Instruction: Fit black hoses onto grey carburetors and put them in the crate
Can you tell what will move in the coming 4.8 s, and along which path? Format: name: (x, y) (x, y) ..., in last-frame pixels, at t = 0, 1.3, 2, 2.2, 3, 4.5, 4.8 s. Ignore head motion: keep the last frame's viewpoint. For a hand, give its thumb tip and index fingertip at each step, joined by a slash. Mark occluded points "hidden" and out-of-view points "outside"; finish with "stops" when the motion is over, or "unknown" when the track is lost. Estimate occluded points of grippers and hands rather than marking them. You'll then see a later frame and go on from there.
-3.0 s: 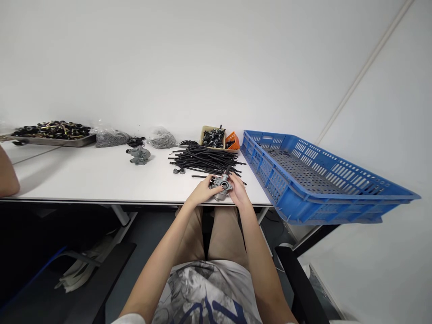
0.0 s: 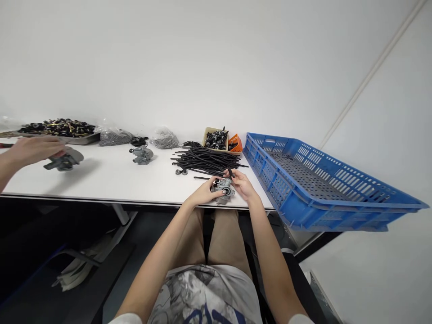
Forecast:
grey carburetor: (223, 189) (192, 171) (188, 171) (190, 173) (199, 174) (203, 177) (201, 174)
black rubber hose: (205, 178) (220, 180) (244, 185) (251, 168) (233, 176) (240, 183) (242, 190)
left hand: (225, 193)/(225, 181) (177, 168)/(192, 165) (172, 168)/(191, 166) (176, 168)/(194, 167) (194, 167)/(202, 169) (201, 168)/(204, 171) (199, 167)/(201, 170)
right hand: (230, 178)/(228, 174) (234, 185)/(231, 183) (241, 175)/(238, 167) (250, 170)/(243, 168) (224, 183)/(224, 183) (216, 185)/(220, 184) (214, 185)/(218, 186)

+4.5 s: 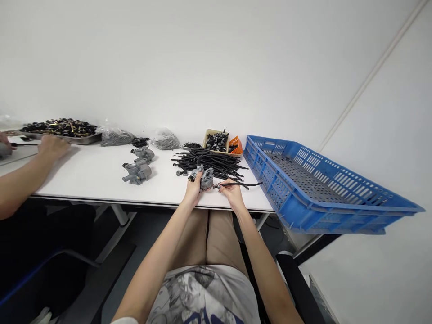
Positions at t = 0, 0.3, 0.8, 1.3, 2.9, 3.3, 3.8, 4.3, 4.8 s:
grey carburetor: (204, 177) (201, 175) (199, 176) (200, 176) (202, 176) (204, 179) (207, 183) stops
black rubber hose: (240, 184) (242, 191) (239, 191) (240, 192) (239, 190) (229, 176) (225, 175) (226, 173) (220, 182)
left hand: (202, 169)/(204, 172) (200, 168)/(202, 170) (198, 168)/(200, 169) (200, 168)/(200, 170) (196, 166)/(203, 170) (192, 166)/(208, 173) (198, 167)/(211, 176) unknown

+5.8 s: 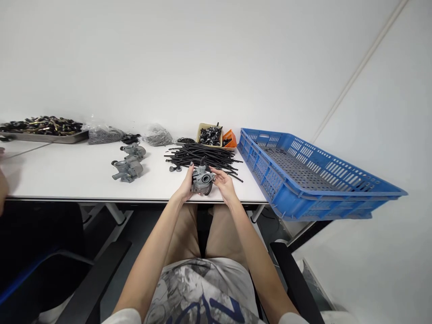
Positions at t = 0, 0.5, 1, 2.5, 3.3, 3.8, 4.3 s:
black rubber hose: (213, 180) (214, 183) (214, 183) (214, 184) (214, 184) (215, 182) (205, 169)

